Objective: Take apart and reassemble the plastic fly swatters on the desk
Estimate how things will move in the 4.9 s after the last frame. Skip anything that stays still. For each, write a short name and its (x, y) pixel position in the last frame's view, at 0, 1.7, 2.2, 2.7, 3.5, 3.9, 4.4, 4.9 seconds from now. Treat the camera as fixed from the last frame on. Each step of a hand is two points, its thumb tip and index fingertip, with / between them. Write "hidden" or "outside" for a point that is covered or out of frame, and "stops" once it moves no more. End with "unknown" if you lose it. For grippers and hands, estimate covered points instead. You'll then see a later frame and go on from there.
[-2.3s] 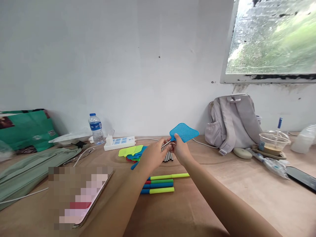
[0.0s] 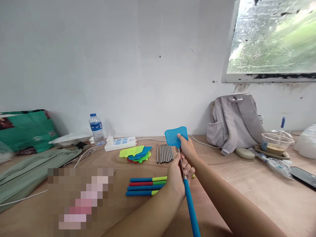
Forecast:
blue mesh fly swatter head: (176, 136) (190, 139) (184, 140) (154, 147) (141, 153) stops
telescopic metal rod: (182, 165) (185, 157) (182, 163) (132, 135) (116, 135) (167, 153) (168, 161) (166, 161)
blue handle grip: (192, 209) (186, 193) (192, 196) (159, 160) (143, 147) (183, 180) (194, 191) (194, 186)
left hand: (179, 153)/(182, 158) (181, 139)/(182, 164) (179, 146)/(180, 168) (125, 119)/(126, 135) (105, 127)/(112, 133) (159, 142)/(165, 150) (159, 147)/(164, 161) (161, 148)/(163, 160)
right hand: (178, 134)/(180, 142) (193, 138)/(198, 141) (187, 139)/(192, 142) (151, 150)/(153, 151) (150, 139)/(148, 147) (174, 166)/(175, 174) (183, 175)/(185, 187) (186, 172)/(187, 184)

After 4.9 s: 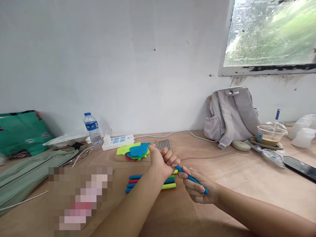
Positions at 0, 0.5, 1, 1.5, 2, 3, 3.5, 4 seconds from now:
telescopic metal rod: (164, 157) (110, 135) (106, 134) (108, 135) (110, 135) stops
blue handle grip: (193, 180) (203, 168) (189, 172) (186, 175) stops
left hand: (159, 144)/(162, 156) (81, 128)/(92, 136) (78, 128)/(89, 136) (81, 127)/(91, 135) (84, 126)/(93, 135) stops
right hand: (184, 167)/(185, 179) (200, 160)/(199, 167) (191, 171)/(190, 170) (191, 175)/(189, 174) (191, 178)/(188, 176) (192, 177)/(185, 168) (192, 176)/(186, 170) (191, 175)/(186, 171)

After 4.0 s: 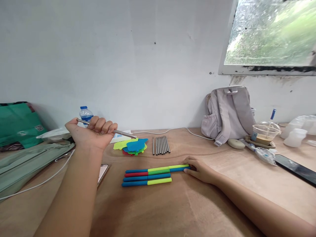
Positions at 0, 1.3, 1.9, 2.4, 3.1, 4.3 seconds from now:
telescopic metal rod: (107, 129) (133, 136) (169, 156) (187, 145) (172, 144) (169, 144)
left hand: (80, 118)/(88, 127) (111, 119)/(117, 132) (156, 137)/(163, 149) (144, 178)/(151, 170) (132, 167)/(136, 168) (133, 178)/(142, 170)
right hand: (186, 171)/(181, 167) (186, 167)/(183, 162) (185, 181)/(176, 177) (188, 148)/(184, 144) (176, 154)/(172, 148) (181, 148)/(178, 147)

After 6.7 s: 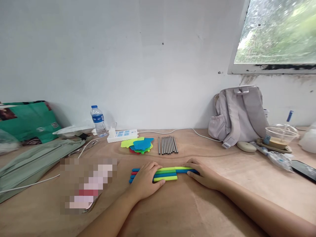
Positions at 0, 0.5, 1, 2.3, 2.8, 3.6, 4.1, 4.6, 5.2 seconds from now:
telescopic metal rod: (176, 144) (176, 144) (176, 144) (176, 144) (176, 144) (184, 147) (202, 158) (202, 157) (205, 159)
blue handle grip: (187, 171) (187, 171) (187, 171) (187, 171) (187, 171) (187, 171) (186, 171) (186, 171) (192, 176)
left hand: (165, 181)/(164, 169) (163, 181)/(164, 170) (164, 181)/(164, 170) (138, 157)/(141, 158) (142, 162)/(144, 164) (155, 174)/(159, 175) (206, 195)/(201, 173) (206, 193)/(201, 178) (207, 197)/(206, 180)
right hand: (189, 173)/(181, 166) (189, 174)/(183, 169) (189, 173)/(181, 168) (209, 147)/(213, 152) (193, 153)/(191, 153) (188, 155)/(187, 156) (208, 168)/(212, 168) (209, 167)/(213, 168) (210, 168)/(214, 166)

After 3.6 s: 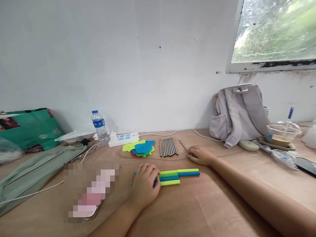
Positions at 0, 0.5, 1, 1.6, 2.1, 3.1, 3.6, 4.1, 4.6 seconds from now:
telescopic metal rod: (186, 149) (205, 159) (205, 159) (208, 160) (214, 162) (214, 161) (223, 167) (217, 172) (218, 174)
blue handle grip: (189, 174) (189, 174) (190, 174) (195, 178) (206, 190) (201, 185) (203, 185) stops
left hand: (158, 178)/(162, 178) (211, 197)/(204, 175) (210, 196)/(205, 180) (211, 199)/(210, 182) (208, 194)/(213, 186) (205, 177)/(204, 180) (210, 182)/(208, 184) (208, 183)/(205, 186) (210, 182)/(206, 187)
right hand: (190, 156)/(189, 157) (211, 169)/(215, 170) (212, 168)/(216, 169) (213, 169)/(217, 167) (213, 164)/(210, 158) (208, 160)/(210, 159) (217, 157)/(219, 167) (210, 169)/(208, 171) (208, 172)/(209, 178)

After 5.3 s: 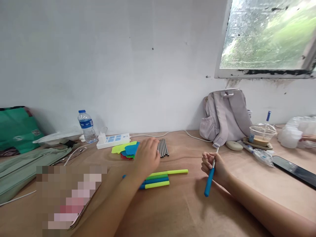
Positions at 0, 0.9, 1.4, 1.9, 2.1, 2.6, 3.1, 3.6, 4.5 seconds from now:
blue mesh fly swatter head: (131, 150) (145, 147) (157, 181) (154, 173) (152, 172) (152, 176) (151, 176) (164, 155) (163, 163)
telescopic metal rod: (215, 159) (197, 164) (191, 171) (190, 177) (190, 179) (192, 184) (192, 182) (190, 172) (192, 180)
blue handle grip: (209, 182) hidden hidden (218, 182) (220, 180) (223, 187) (222, 184) hidden hidden
left hand: (157, 152)/(161, 144) (142, 137)/(143, 134) (175, 174)/(172, 176) (177, 178)/(172, 179) (179, 180)/(173, 179) (185, 187)/(178, 185) (185, 184)/(180, 178) (166, 152)/(161, 144) (170, 162)/(160, 147)
right hand: (207, 154)/(207, 159) (198, 167)/(190, 161) (195, 175)/(186, 169) (190, 180)/(181, 174) (191, 182)/(182, 176) (190, 186)/(193, 184) (190, 186)/(192, 185) (194, 178)/(192, 175) (194, 187)/(193, 185)

